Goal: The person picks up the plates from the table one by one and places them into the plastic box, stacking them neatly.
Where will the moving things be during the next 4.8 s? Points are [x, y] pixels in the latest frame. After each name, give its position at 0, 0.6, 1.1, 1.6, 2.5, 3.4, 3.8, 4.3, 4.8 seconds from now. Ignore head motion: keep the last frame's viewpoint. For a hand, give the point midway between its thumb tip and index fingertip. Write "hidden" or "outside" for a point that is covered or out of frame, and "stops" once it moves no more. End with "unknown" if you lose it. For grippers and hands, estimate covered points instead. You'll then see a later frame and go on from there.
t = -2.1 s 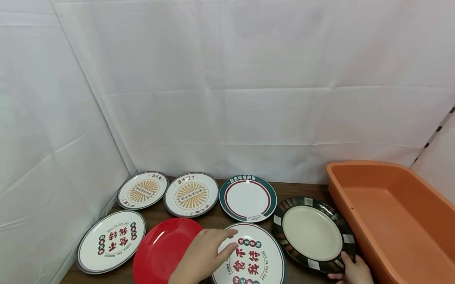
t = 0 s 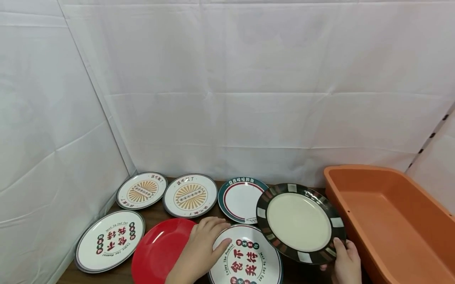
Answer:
cream plate with dark striped rim: [300, 222] [278, 223] [261, 229] [256, 231] [252, 231] [239, 224] [235, 220] [230, 217] [231, 218]
orange plastic box: [395, 227] [395, 227] [395, 227] [395, 227] [395, 227] [393, 227] [391, 226] [385, 226] [365, 225]
left hand: [232, 230] [222, 217] [215, 210] [215, 207] [210, 206] [198, 202] [194, 201] [189, 200] [190, 200]
right hand: [334, 236] [316, 229] [300, 228] [296, 228] [295, 231] [357, 226] [360, 232] [352, 233] [329, 231]

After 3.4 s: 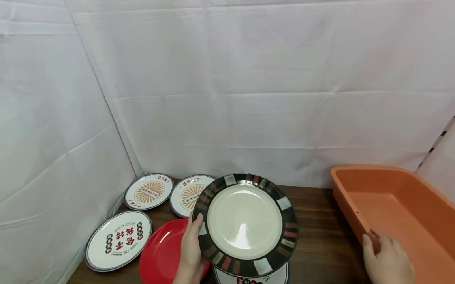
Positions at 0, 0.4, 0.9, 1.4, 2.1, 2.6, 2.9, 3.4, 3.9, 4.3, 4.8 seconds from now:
cream plate with dark striped rim: [245, 224] [240, 220] [235, 217] [237, 218] [236, 217] [235, 218] [235, 218] [235, 218] [244, 223] [276, 236] [321, 208]
orange plastic box: [402, 228] [401, 227] [394, 226] [373, 225] [350, 226] [345, 226] [342, 226] [339, 223] [396, 266] stops
left hand: [203, 202] [200, 202] [195, 200] [196, 200] [196, 200] [194, 200] [194, 200] [194, 200] [202, 203] [226, 205] [266, 180]
right hand: [366, 228] [369, 233] [360, 234] [336, 232] [302, 233] [293, 231] [290, 230] [288, 229] [301, 215] [330, 223] [367, 195]

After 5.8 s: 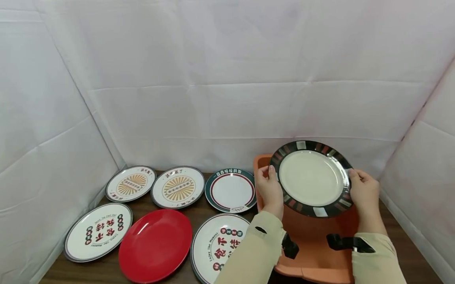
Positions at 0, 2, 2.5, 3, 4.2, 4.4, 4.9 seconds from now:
cream plate with dark striped rim: [311, 178] [303, 197] [299, 195] [297, 197] stops
left hand: [272, 164] [282, 189] [313, 205] [311, 222] [304, 226] stops

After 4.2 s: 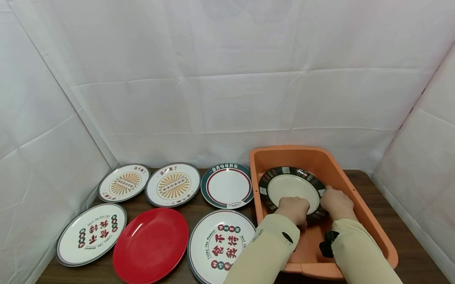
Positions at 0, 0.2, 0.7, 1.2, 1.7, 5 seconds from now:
left hand: [302, 220] [302, 221] [301, 221] [310, 223] [245, 196] [206, 214]
right hand: [325, 190] [324, 190] [323, 191] [319, 182] [310, 197] unknown

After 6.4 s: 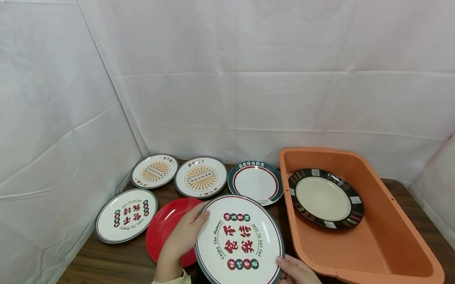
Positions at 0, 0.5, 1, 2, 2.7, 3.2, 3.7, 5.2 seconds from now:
white plate with red Chinese characters: [239, 241] [250, 232] [271, 226] [296, 226] [301, 233] [302, 214] [305, 225] [346, 169]
left hand: [214, 204] [217, 196] [234, 194] [260, 201] [263, 202] [264, 201] [265, 202] [305, 151]
right hand: [273, 254] [287, 242] [308, 224] [338, 218] [341, 213] [343, 213] unknown

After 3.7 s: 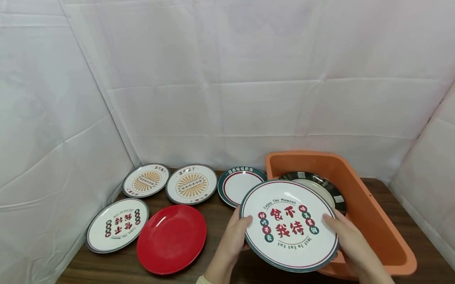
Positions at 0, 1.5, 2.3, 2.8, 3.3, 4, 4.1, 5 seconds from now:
white plate with red Chinese characters: [288, 223] [324, 169] [320, 179] [314, 185] [312, 192] [312, 195] stops
left hand: [251, 203] [287, 154] [289, 164] [289, 177] [292, 186] [294, 190] stops

